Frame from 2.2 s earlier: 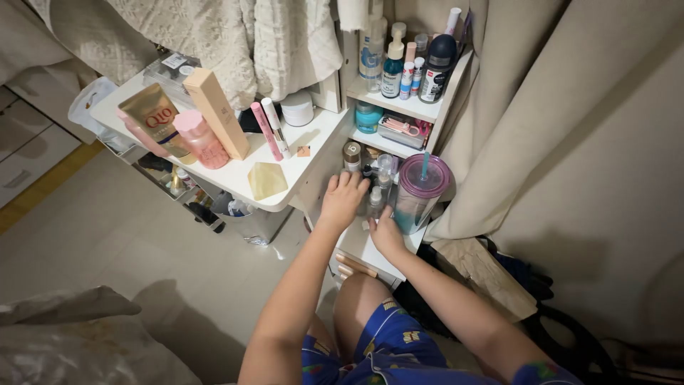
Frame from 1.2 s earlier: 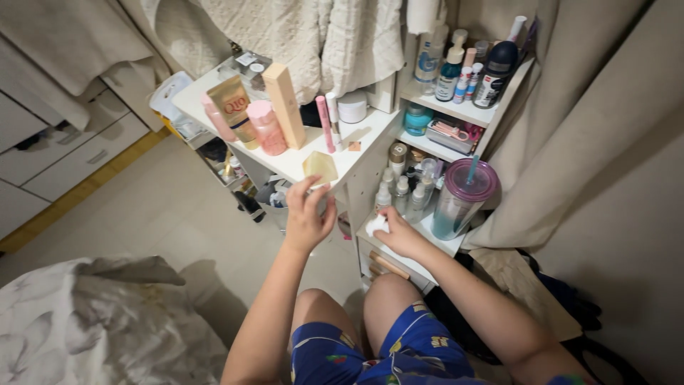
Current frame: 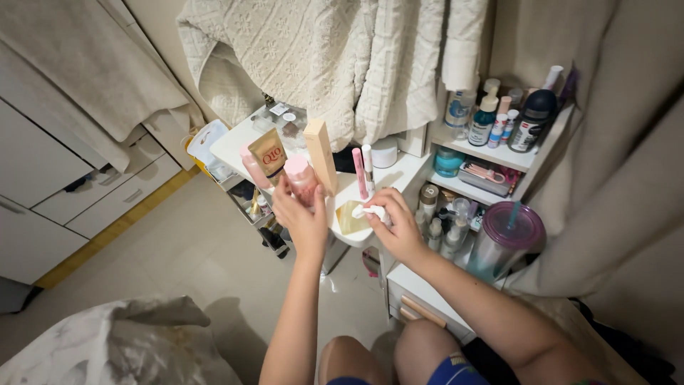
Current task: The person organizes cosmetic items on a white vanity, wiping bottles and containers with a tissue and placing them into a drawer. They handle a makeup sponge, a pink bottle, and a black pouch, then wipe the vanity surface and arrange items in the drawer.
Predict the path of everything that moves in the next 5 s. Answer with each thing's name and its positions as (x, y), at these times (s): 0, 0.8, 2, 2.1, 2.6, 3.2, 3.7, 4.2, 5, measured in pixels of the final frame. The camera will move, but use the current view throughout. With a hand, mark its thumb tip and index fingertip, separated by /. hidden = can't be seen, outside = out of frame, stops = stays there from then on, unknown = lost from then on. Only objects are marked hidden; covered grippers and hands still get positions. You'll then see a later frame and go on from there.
tall peach cosmetic box: (322, 157) (317, 161) (431, 259) (419, 217) (412, 211) (439, 268) (447, 275) (435, 255) (460, 249)
crumpled white tissue: (371, 212) (386, 183) (432, 233) (430, 245) (429, 241) (429, 237) hidden hidden hidden
left hand: (320, 189)/(282, 178) (323, 165)/(302, 145) (409, 218)/(412, 192) (404, 212)/(411, 188) (403, 211)/(408, 187) (437, 265)/(427, 240) (473, 288)/(443, 250) (440, 250)/(427, 234) (473, 241)/(455, 235)
right hand: (369, 214)/(369, 207) (381, 183)/(383, 175) (429, 235)/(422, 204) (431, 252)/(425, 214) (427, 244)/(426, 204) (453, 237)/(426, 222) (469, 251)/(431, 252) (438, 281)/(436, 271) (452, 268)/(449, 272)

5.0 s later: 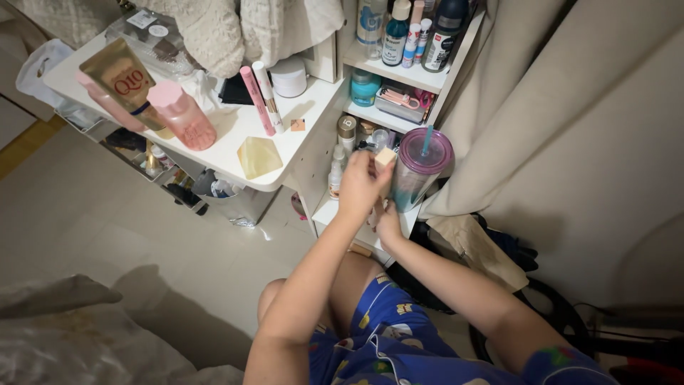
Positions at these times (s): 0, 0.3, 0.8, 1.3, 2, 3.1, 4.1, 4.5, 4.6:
tall peach cosmetic box: (383, 176) (385, 174) (388, 170) stops
gold Q10 tube: (125, 84) (125, 84) (125, 84) (125, 84) (125, 84) (125, 84) (110, 99) (51, 119) (55, 130)
crumpled white tissue: hidden hidden hidden hidden (376, 171) (363, 149) (173, 135) (155, 129) (157, 120)
left hand: (392, 166)/(376, 162) (392, 172)/(375, 165) (389, 168)/(377, 160) (383, 166)/(390, 141) (366, 160)/(370, 147) (359, 179)/(371, 153) (123, 124)/(104, 122) (71, 136)/(69, 141) (67, 149)/(70, 148)
right hand: (378, 195)/(376, 200) (378, 194)/(379, 201) (380, 189)/(375, 195) (379, 184)/(385, 175) (370, 175)/(378, 158) (360, 151)/(361, 145) (165, 133)/(154, 112) (147, 124)/(135, 111) (146, 121)/(138, 103)

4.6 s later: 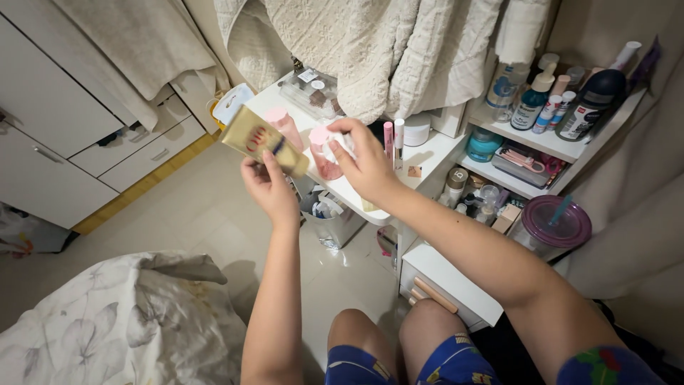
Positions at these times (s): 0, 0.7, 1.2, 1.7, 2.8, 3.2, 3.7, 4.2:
gold Q10 tube: (263, 141) (403, 211) (461, 230) (466, 238) (455, 215) (467, 222) (497, 237) (505, 240)
crumpled white tissue: (340, 145) (388, 169) (447, 187) (447, 218) (481, 216) (465, 248) (472, 278) hidden
left hand: (267, 155)/(265, 154) (378, 187)/(398, 167) (446, 193)/(455, 171) (428, 187)/(465, 174) (455, 213)/(442, 204) (461, 219)/(451, 212) (498, 235)/(488, 227) (504, 236)/(496, 227)
right hand: (333, 145)/(332, 131) (401, 185)/(389, 140) (465, 190)/(452, 167) (466, 222)/(448, 195) (486, 218)/(466, 218) (467, 247)/(456, 249) (470, 285)/(479, 278) (476, 267)/(485, 268)

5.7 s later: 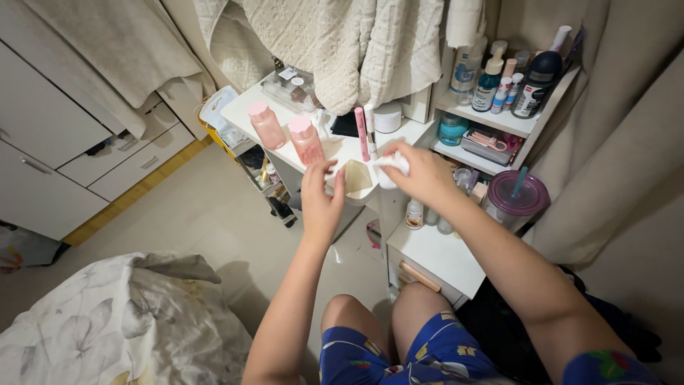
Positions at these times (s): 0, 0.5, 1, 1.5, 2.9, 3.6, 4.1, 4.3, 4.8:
slim pink cosmetic tube: (362, 134) (362, 129) (412, 173) (426, 199) (438, 216) (354, 218) stops
slim white cosmetic tube: (371, 130) (370, 122) (419, 168) (427, 194) (426, 203) (422, 202) (420, 220) (426, 214) (436, 202)
crumpled white tissue: (390, 168) (387, 134) (430, 163) (439, 196) (439, 202) (433, 213) (443, 214) (435, 207) (447, 207)
left hand: (343, 172)/(334, 162) (371, 120)/(359, 89) (404, 154)/(403, 140) (422, 194)/(421, 185) (423, 200)/(422, 195) (421, 200)/(418, 195) (418, 220)/(413, 214) (427, 218)/(423, 210) (439, 203)/(430, 198)
right hand: (383, 168)/(387, 154) (375, 142)/(384, 118) (435, 142)/(425, 135) (436, 206)/(438, 192) (439, 211)/(441, 201) (428, 218)/(432, 212) (439, 218)/(445, 209) (435, 212)/(437, 207) (453, 214)/(450, 193)

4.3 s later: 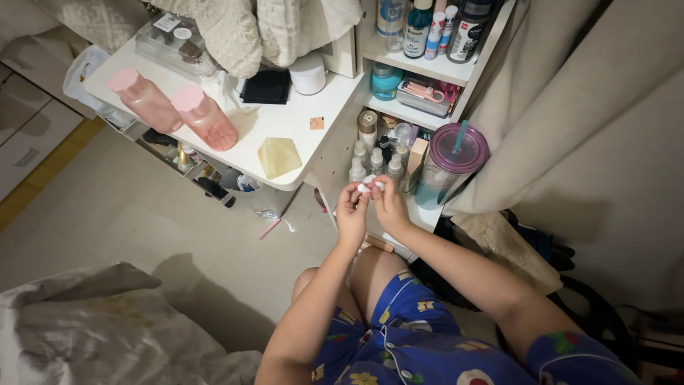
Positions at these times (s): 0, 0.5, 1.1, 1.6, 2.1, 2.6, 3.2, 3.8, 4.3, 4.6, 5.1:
slim white cosmetic tube: (366, 189) (373, 177) (385, 139) (390, 132) (387, 138) (385, 156) (381, 179) (400, 154) hidden hidden hidden
crumpled white tissue: (373, 182) (384, 182) (394, 208) (405, 205) (400, 177) (394, 144) (413, 186) (430, 159) (444, 137) (431, 141) (385, 179)
left hand: (367, 193)/(362, 185) (376, 177)/(366, 173) (374, 118)/(375, 105) (392, 138)/(392, 120) (384, 162)/(387, 149) (384, 167)/(380, 152) (385, 196)/(379, 185) (390, 177)/(384, 165) (411, 192)/(401, 194) (407, 193)/(400, 197) (405, 196)/(400, 198)
right hand: (374, 187)/(376, 180) (390, 191)/(386, 165) (393, 175)/(393, 171) (394, 161)/(391, 159) (384, 147)/(390, 107) (387, 147)/(390, 129) (407, 188)/(407, 171) (406, 134)/(399, 129) (409, 149)/(409, 148) (407, 158)/(405, 154) (411, 152)/(410, 151)

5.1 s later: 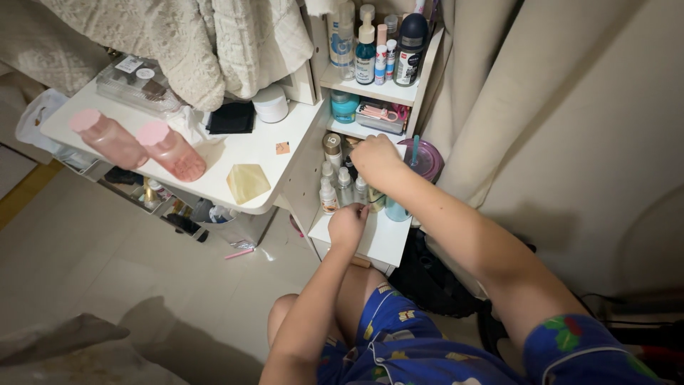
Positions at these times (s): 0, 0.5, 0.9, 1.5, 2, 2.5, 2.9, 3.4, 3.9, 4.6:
pink bottle with faceted cap: (172, 151) (172, 151) (172, 151) (172, 151) (156, 145) (158, 164) (301, 182) (329, 205) (321, 190) (327, 218)
crumpled white tissue: (347, 193) (297, 241) (269, 266) (251, 272) (243, 209) (273, 176) (313, 155) (324, 185) (333, 189) (324, 199)
left hand: (369, 208)/(364, 211) (335, 226)/(326, 213) (292, 253)/(292, 245) (252, 271)/(244, 264) (180, 157)/(140, 153) (197, 160)/(140, 154) (290, 187)/(281, 160) (317, 198)/(323, 185) (317, 200)/(318, 187) (309, 200)/(332, 191)
right hand: (368, 166)/(367, 165) (301, 243)/(295, 241) (276, 263)/(261, 260) (260, 277)/(244, 276) (262, 215)/(240, 212) (282, 183)/(271, 172) (324, 169)/(317, 135) (325, 204)/(315, 179) (329, 208)/(322, 176) (327, 220)/(316, 195)

